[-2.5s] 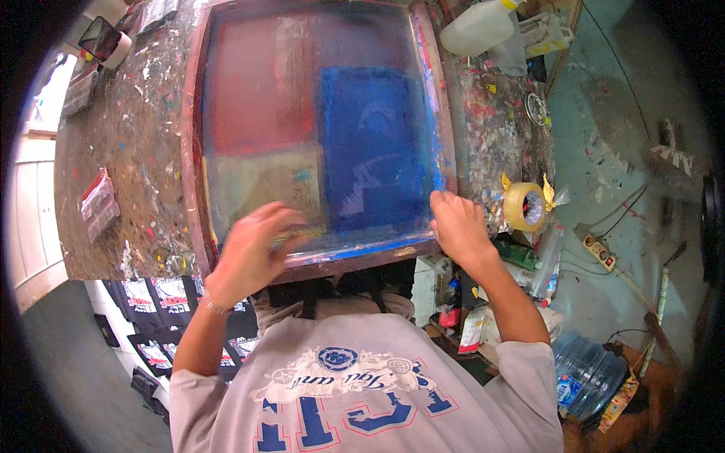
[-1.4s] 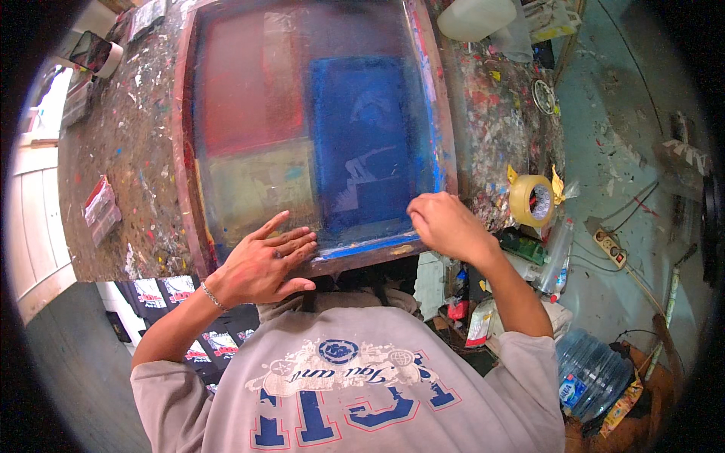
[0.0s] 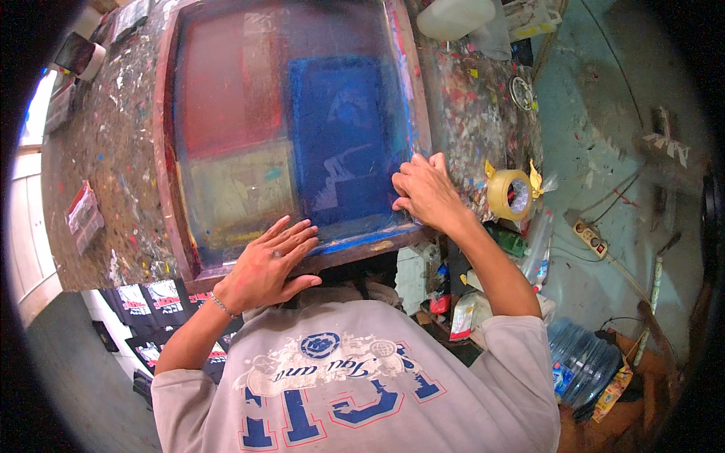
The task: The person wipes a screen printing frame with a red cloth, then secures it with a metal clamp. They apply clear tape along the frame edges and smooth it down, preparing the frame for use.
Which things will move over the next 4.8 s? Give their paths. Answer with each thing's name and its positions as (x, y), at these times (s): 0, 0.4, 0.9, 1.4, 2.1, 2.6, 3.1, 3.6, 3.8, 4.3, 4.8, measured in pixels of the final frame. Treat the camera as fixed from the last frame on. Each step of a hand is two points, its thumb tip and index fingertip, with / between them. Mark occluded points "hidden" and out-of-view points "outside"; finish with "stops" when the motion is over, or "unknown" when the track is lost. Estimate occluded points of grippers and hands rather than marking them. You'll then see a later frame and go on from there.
left hand: (318, 281)/(314, 238) (316, 281)/(312, 239) (310, 287)/(302, 246) (306, 288)/(302, 243) (313, 280)/(310, 247) (258, 286)/(246, 268) (310, 306)/(317, 251) (274, 296)/(267, 244) (280, 296)/(271, 247) (276, 284)/(267, 237) (359, 224)/(374, 176)
right hand: (398, 208)/(403, 193) (394, 210)/(400, 195) (406, 210)/(407, 196) (411, 205)/(406, 193) (387, 235)/(407, 217) (405, 257)/(411, 228) (398, 254)/(399, 229) (422, 234)/(425, 213) (422, 233)/(424, 214) (435, 226)/(436, 208) (494, 217)/(514, 204)

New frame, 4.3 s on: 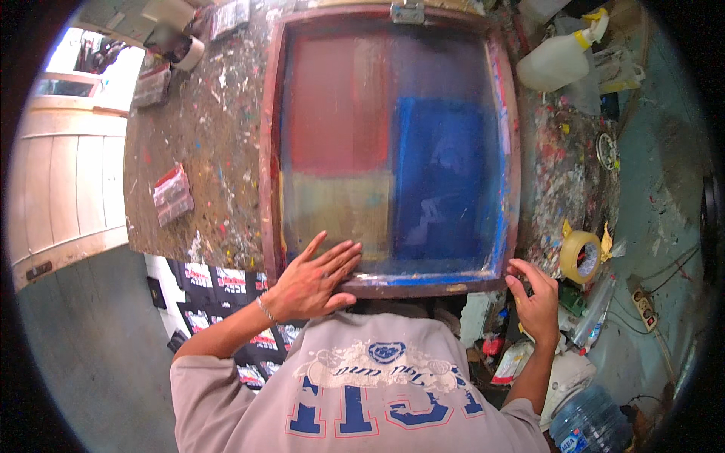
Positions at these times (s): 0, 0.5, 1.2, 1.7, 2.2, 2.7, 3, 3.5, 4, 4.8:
roll of clear packing tape: (581, 256) (580, 255) (587, 264) (474, 336) (505, 334) (552, 399) (567, 314) (585, 231) (582, 250) (582, 250)
strip of clear tape: hidden hidden hidden (364, 286) (252, 410) (144, 436) (247, 369) (139, 238) (135, 183) (294, 26)
left hand: (354, 300)/(355, 257) (442, 265)/(464, 225) (555, 225)/(553, 224) (307, 255)/(292, 255) (99, 349)/(101, 337) (72, 350)/(77, 340) (72, 318)/(77, 305) (99, 196)/(73, 212) unknown
right hand: (508, 278)/(512, 261) (561, 275)/(581, 266) (566, 279)/(579, 273) (458, 360)/(471, 315) (474, 389)/(467, 365) outside (531, 385)/(531, 371) (564, 225)/(570, 208) (546, 230)/(599, 207) (383, 140)/(382, 118)

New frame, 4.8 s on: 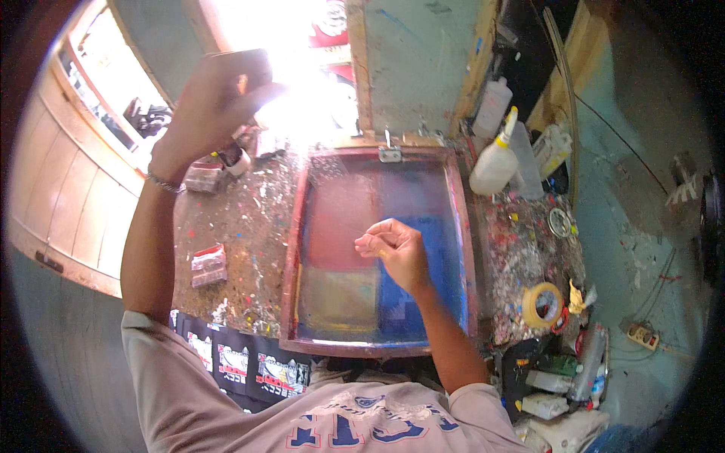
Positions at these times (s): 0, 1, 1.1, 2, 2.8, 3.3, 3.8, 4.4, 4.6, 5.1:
strip of clear tape: (325, 170) (385, 190) (387, 189) (392, 196) (395, 195) (392, 200) (393, 191) (393, 191) (393, 191) hidden
left hand: (283, 88)/(258, 91) (330, 205)/(328, 205) (331, 204)/(328, 203) (346, 210)/(340, 214) (349, 215)/(339, 214) (352, 206)/(339, 212) (412, 234)/(415, 214) (375, 226)/(370, 201) (369, 223)/(356, 200) (404, 237)/(404, 208)
right hand: (368, 237)/(368, 225) (460, 209)/(460, 207) (459, 206)/(460, 204) (449, 211)/(461, 203) (449, 213)/(462, 200) (454, 205)/(456, 198) (417, 221)/(428, 206) (416, 221)/(436, 205) (423, 213)/(441, 201) (553, 305)/(561, 300)

